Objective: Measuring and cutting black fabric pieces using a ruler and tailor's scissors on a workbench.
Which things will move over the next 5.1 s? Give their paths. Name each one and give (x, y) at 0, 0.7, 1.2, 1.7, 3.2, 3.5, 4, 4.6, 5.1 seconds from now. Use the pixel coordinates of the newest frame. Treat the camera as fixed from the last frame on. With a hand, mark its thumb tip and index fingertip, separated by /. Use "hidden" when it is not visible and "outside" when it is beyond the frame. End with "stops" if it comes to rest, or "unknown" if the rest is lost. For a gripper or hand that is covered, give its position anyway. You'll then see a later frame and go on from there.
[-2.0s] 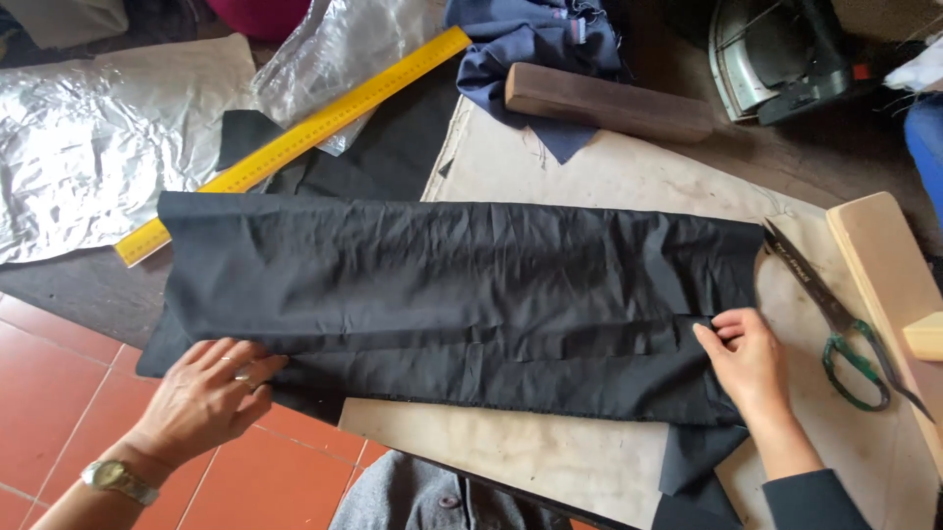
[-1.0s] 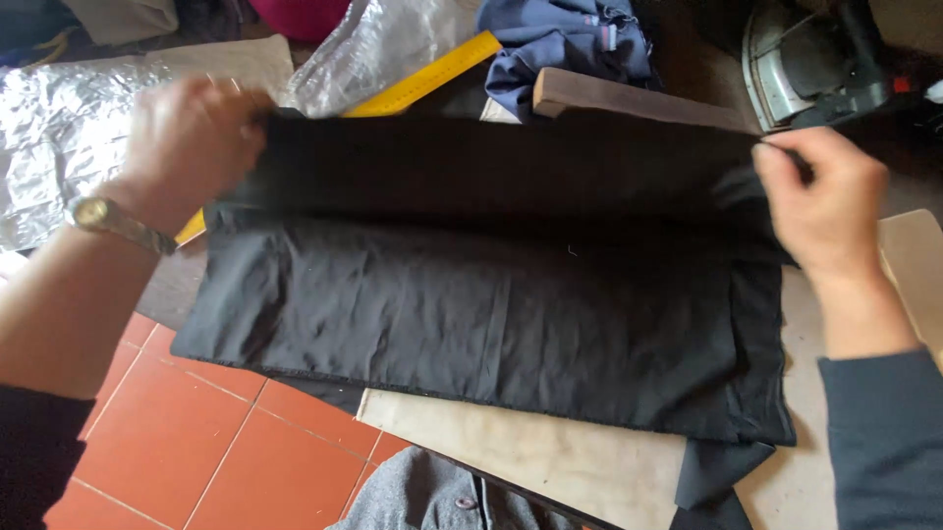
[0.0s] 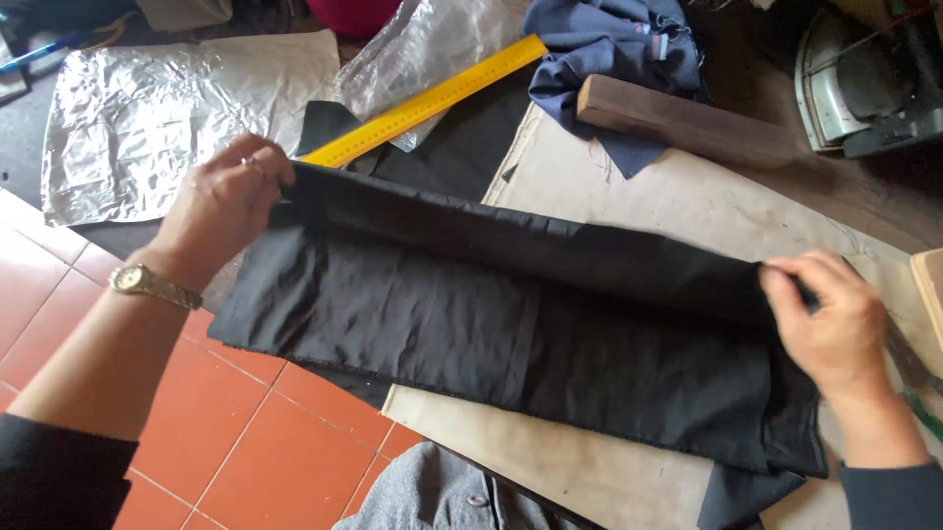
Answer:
large black fabric piece: (523, 317) (524, 306) (497, 311) (480, 307) (391, 268) (410, 272) (500, 329) (460, 275) (476, 270)
left hand: (266, 175)/(281, 187) (278, 287)/(286, 292) (329, 274)/(334, 256) (441, 268)/(452, 224) (391, 321)/(370, 249) (468, 419)/(475, 347) (499, 443)/(530, 406) (414, 303)/(397, 341) (436, 262)/(399, 200)
right hand: (773, 274)/(768, 276) (724, 369)/(721, 371) (779, 318)/(783, 307) (828, 337)/(856, 342) (493, 216)/(508, 200) (533, 240)/(550, 223) (603, 341)/(581, 317) (555, 251)/(560, 248) (521, 237)/(530, 209)

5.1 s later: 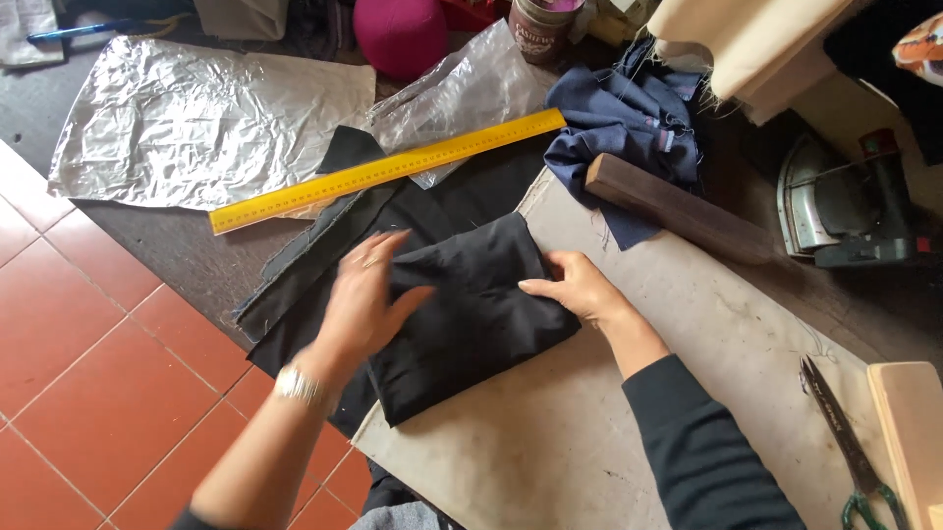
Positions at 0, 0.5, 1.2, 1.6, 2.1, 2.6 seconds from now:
large black fabric piece: (464, 314) (513, 300) (480, 340) (476, 326) (487, 333) (484, 340)
small black fabric scrap: outside outside outside outside outside (799, 519)
left hand: (427, 299)/(403, 235) (517, 310)/(507, 297) (422, 375)/(408, 380) (428, 321)/(398, 325) (485, 327)/(476, 265) (470, 329)/(462, 282)
right hand: (511, 289)/(523, 264) (557, 323)/(565, 287) (543, 371)/(543, 372) (514, 310)/(544, 301) (744, 491)/(763, 499) (771, 508)/(785, 510)

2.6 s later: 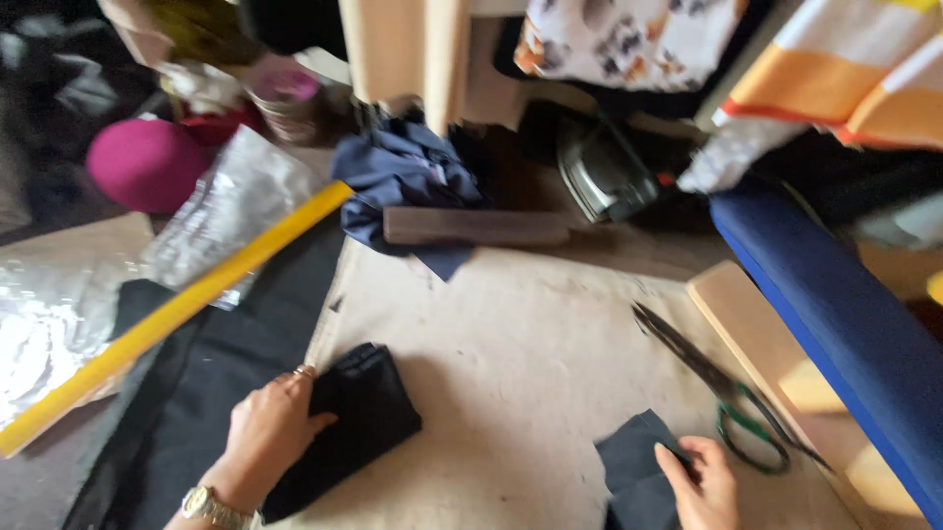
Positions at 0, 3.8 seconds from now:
yellow ruler: (180, 309) outside
left hand: (332, 420)/(306, 379) outside
right hand: (660, 449)/(674, 443) outside

